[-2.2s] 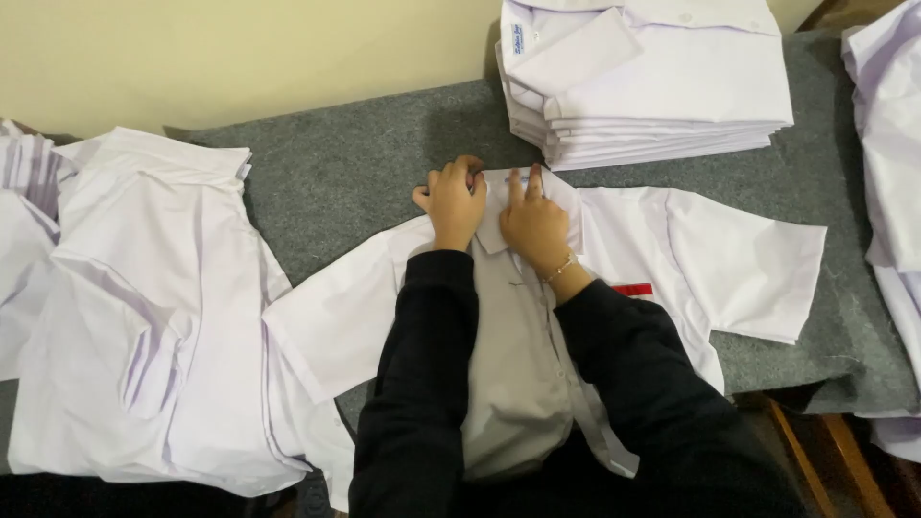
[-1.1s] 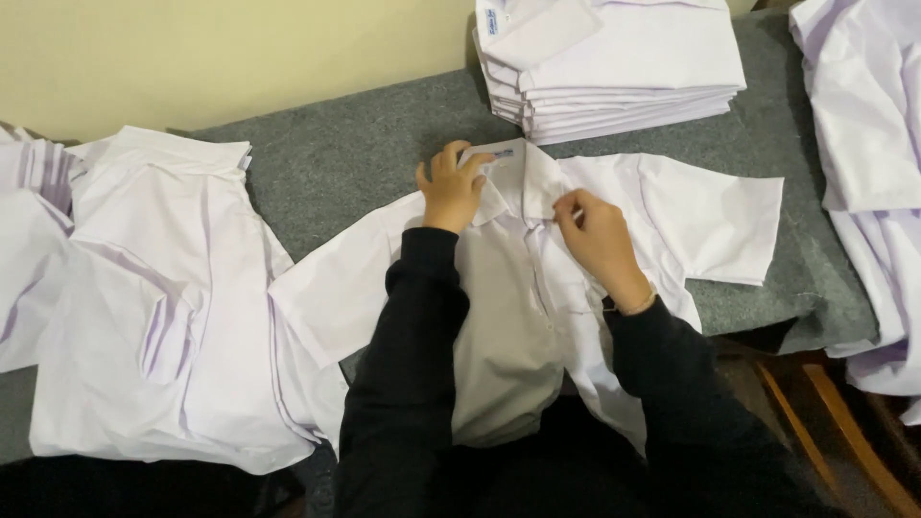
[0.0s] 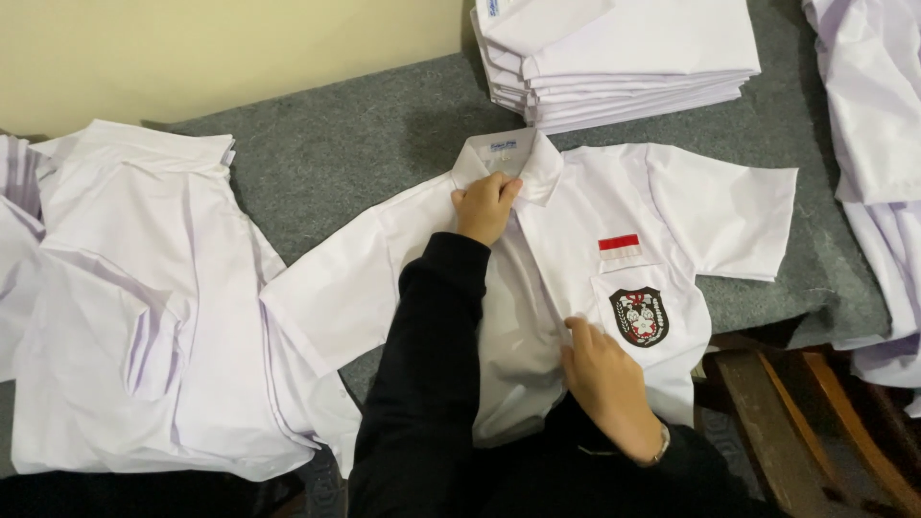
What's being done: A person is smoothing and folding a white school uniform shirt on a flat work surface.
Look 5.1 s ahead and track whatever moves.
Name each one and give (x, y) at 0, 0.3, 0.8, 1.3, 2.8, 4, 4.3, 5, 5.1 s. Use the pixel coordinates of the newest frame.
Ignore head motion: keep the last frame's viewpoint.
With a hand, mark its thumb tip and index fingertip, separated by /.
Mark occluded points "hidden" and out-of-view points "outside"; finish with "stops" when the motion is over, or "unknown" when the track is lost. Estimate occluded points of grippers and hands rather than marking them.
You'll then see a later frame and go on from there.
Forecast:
left hand: (516, 181)/(516, 194) (516, 180)/(515, 194) (506, 176)/(516, 197) (530, 212)/(520, 200) (499, 208)/(510, 188) (520, 208)/(515, 204) (520, 199)/(517, 196) (526, 201)/(509, 187) (528, 203)/(508, 187)
right hand: (567, 351)/(571, 327) (581, 395)/(562, 345) (542, 443)/(551, 361) (537, 214)/(533, 223) (530, 202)/(537, 214) stops

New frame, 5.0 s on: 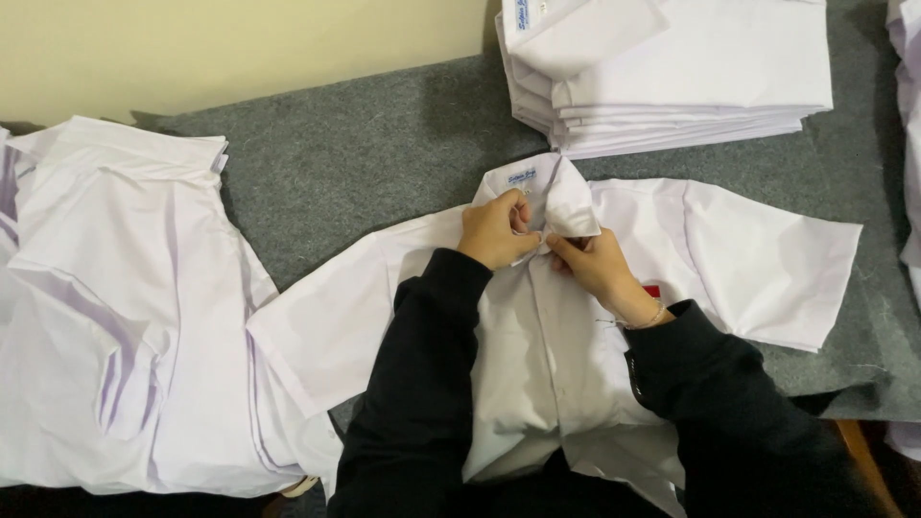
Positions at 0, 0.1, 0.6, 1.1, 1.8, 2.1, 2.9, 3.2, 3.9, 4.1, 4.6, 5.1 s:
right hand: (551, 237)/(557, 250) (552, 238)/(557, 251) (543, 239)/(546, 242) (533, 247)/(551, 248) (529, 246)/(545, 252) (532, 245)/(549, 247) (537, 248)/(545, 247) (537, 248)/(547, 254) (539, 245)/(544, 256) (544, 246)/(549, 252) (538, 244)/(545, 243) (553, 238)/(535, 232)

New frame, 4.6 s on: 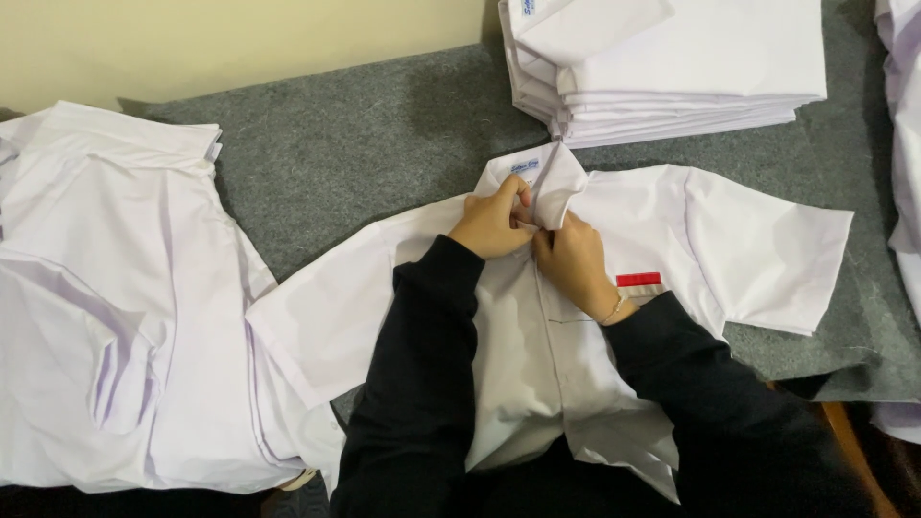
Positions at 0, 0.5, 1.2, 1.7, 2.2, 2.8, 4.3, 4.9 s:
right hand: (542, 231)/(549, 231) (559, 223)/(541, 218) (551, 225)/(554, 215) (548, 228)/(551, 221) stops

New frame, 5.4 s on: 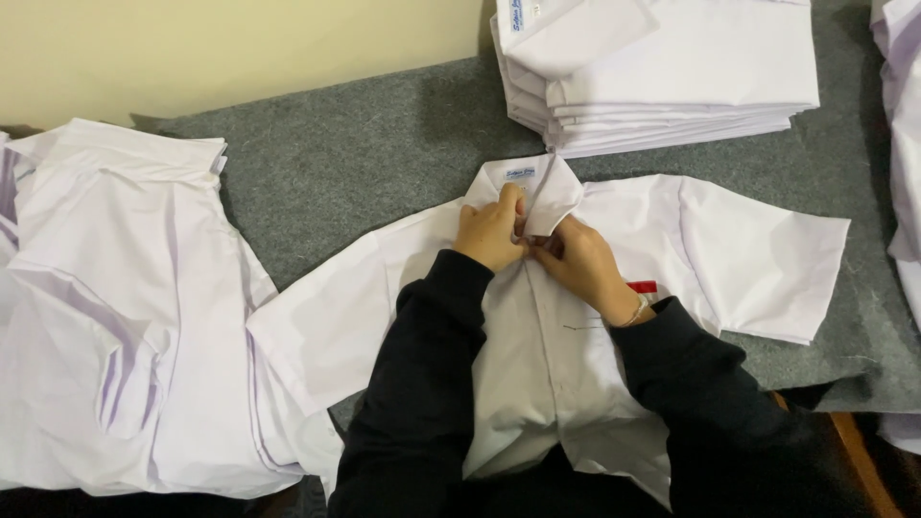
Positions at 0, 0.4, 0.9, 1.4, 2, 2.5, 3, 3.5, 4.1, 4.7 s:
left hand: (524, 243)/(520, 215) (526, 240)/(520, 217) (520, 239)/(520, 217) (522, 239)/(521, 217) (532, 212)/(518, 214) (542, 234)/(521, 226) (544, 242)/(535, 217) (555, 215)/(538, 217) (557, 218)/(538, 224) (472, 169)/(472, 172)
right hand: (531, 252)/(548, 239) (528, 250)/(542, 242) (525, 250)/(536, 241) (515, 257)/(538, 244) (556, 239)/(562, 241) (584, 194)/(589, 176) (587, 191)/(590, 184) (556, 175)/(563, 171) (564, 163)/(566, 166) (504, 234)/(519, 219)

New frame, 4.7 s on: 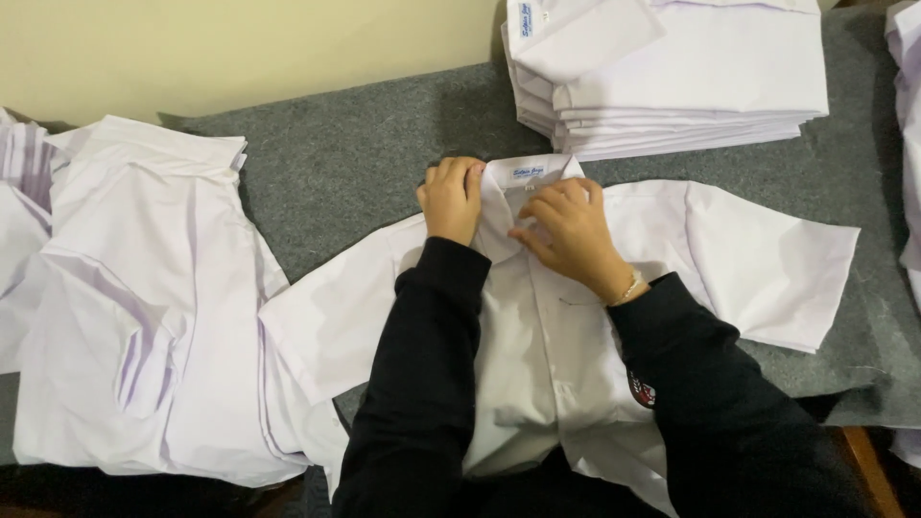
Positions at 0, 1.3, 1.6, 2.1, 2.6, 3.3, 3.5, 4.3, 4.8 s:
left hand: (480, 168)/(480, 171) (497, 167)/(481, 166) (486, 162)/(480, 162) (491, 161)/(490, 156) (498, 188)/(495, 182) (512, 205)/(506, 198) (509, 203)/(498, 198) (495, 173)/(480, 171) (494, 168)/(475, 174)
right hand: (508, 231)/(524, 216) (513, 231)/(529, 234) stops

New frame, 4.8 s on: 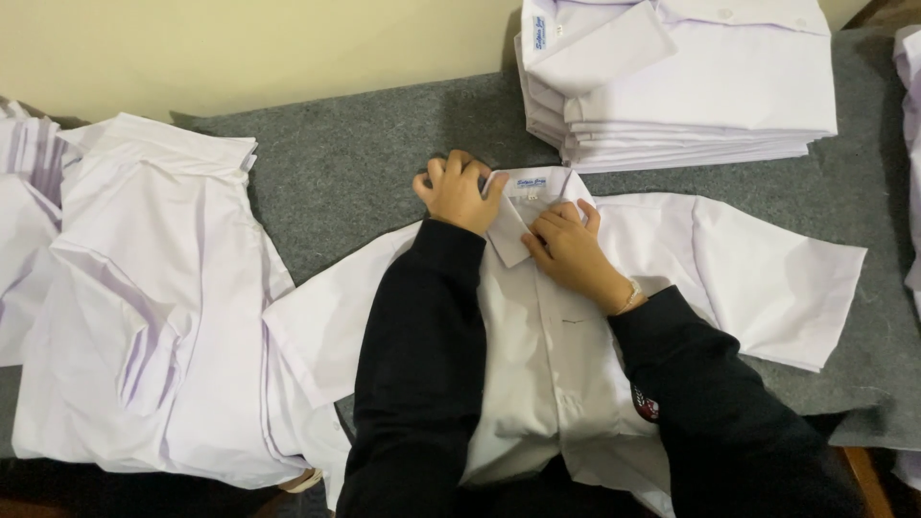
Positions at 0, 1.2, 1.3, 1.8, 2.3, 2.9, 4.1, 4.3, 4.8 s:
white short-sleeved school shirt with badge: (544, 321) (544, 317) (545, 315) (545, 315) (547, 315) (547, 317) (547, 348) (545, 351) (554, 365)
left hand: (503, 177)/(484, 182) (528, 211)/(522, 209) (537, 232)/(529, 218) (537, 242)/(529, 228) (536, 244)/(528, 242) (546, 241)/(533, 241) (445, 221)/(431, 211) (435, 244)/(415, 225) (430, 231)/(416, 229)
right hand: (524, 236)/(536, 242) (541, 226)/(537, 230) (548, 234)/(542, 231) (538, 242)/(548, 233) (543, 237)/(547, 228) (562, 201)/(564, 201) (611, 213)/(614, 181) (644, 216)/(652, 195) (722, 221)/(714, 218)

